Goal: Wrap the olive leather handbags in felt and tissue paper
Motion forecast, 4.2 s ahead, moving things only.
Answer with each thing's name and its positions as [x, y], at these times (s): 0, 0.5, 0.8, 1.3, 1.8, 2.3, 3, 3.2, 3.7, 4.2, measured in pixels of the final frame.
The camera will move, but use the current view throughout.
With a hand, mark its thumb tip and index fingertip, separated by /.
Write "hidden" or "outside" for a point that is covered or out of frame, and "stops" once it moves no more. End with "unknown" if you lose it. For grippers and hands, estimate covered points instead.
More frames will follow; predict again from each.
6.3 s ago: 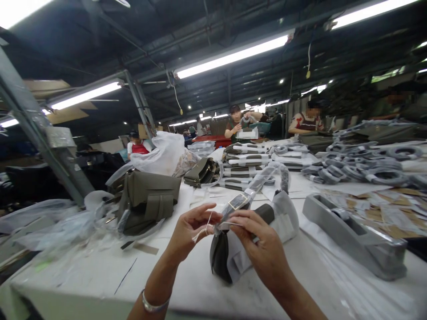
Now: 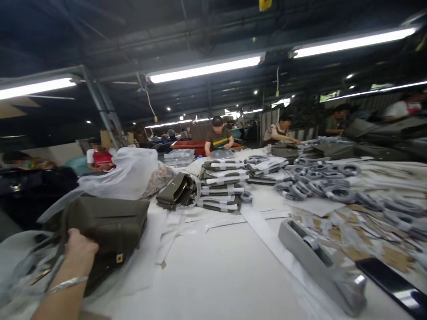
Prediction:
olive leather handbag: hidden [194, 219] [239, 270] [232, 280] [236, 301] [235, 299] [227, 302] [230, 289] [230, 287] [231, 286]
white tissue paper sheet: hidden hidden [140, 254] [140, 254] [140, 254] [140, 254] [140, 254] [136, 259] [136, 257] [171, 226]

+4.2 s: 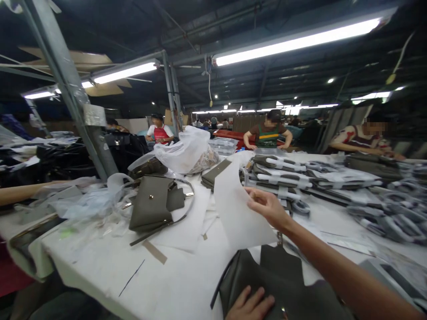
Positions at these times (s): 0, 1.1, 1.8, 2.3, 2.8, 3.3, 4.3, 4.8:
olive leather handbag: [277, 293] [283, 306] [295, 307] [292, 301] [291, 304] [290, 308] [291, 311] [286, 299]
white tissue paper sheet: [239, 209] [290, 312] [305, 316] [298, 306] [298, 310] [297, 311] [298, 310] [291, 292]
left hand: outside outside outside/[288, 291] [280, 308]/[280, 283] outside/[288, 312] outside/[289, 313] outside/[292, 312] outside/[281, 308]
right hand: [247, 204]/[255, 206] outside outside/[287, 310] outside/[284, 295] outside outside outside/[290, 316] outside

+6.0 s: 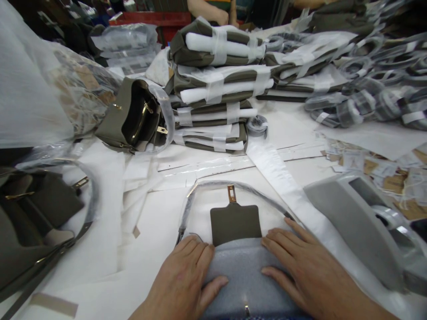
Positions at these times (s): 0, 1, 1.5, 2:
olive leather handbag: [240, 271] [241, 274] [244, 291] [248, 300]
white tissue paper sheet: [242, 277] [245, 284] [260, 298] [270, 317]
left hand: [226, 277]/[218, 257] [224, 259]/[229, 239] outside/[251, 285] outside/[251, 294]
right hand: [263, 263]/[262, 251] [257, 246]/[265, 254] [256, 246]/[263, 249] [236, 211]/[229, 191]

